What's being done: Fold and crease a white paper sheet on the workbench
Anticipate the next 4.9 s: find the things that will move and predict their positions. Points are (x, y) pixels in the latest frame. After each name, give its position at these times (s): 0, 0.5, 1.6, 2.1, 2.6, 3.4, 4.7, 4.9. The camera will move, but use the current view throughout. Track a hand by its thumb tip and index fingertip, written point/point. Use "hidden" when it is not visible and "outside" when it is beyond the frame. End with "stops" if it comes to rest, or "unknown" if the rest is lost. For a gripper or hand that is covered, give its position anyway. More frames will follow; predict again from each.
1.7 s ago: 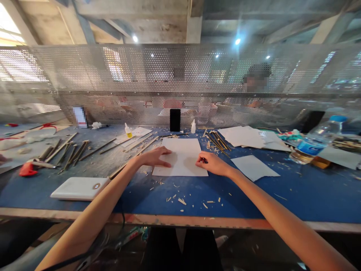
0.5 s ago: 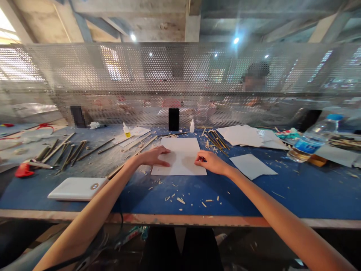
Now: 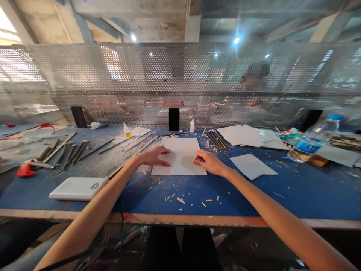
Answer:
right hand: (195, 162)/(198, 164) (196, 162)/(198, 163) (195, 166)/(194, 164) (193, 169)/(191, 167) stops

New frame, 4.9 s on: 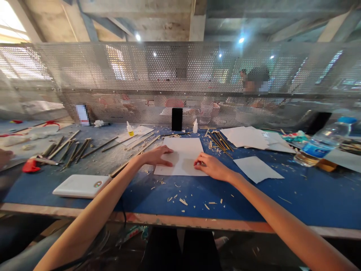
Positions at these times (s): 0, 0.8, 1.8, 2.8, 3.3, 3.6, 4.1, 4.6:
right hand: (196, 165)/(195, 166) (194, 165)/(195, 164) (195, 165)/(196, 166) (219, 136)/(216, 135) (221, 139)/(220, 139) (209, 137)/(209, 136) (189, 160)/(187, 157) (188, 167)/(185, 167)

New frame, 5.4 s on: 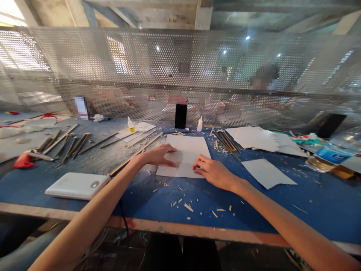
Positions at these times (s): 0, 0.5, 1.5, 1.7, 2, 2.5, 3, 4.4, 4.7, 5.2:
right hand: (196, 170)/(194, 171) (196, 169)/(193, 170) (196, 170)/(193, 170) (196, 170)/(193, 171) (194, 172)/(192, 172) (195, 170)/(194, 170) (195, 171)/(195, 171) (203, 164)/(203, 165) stops

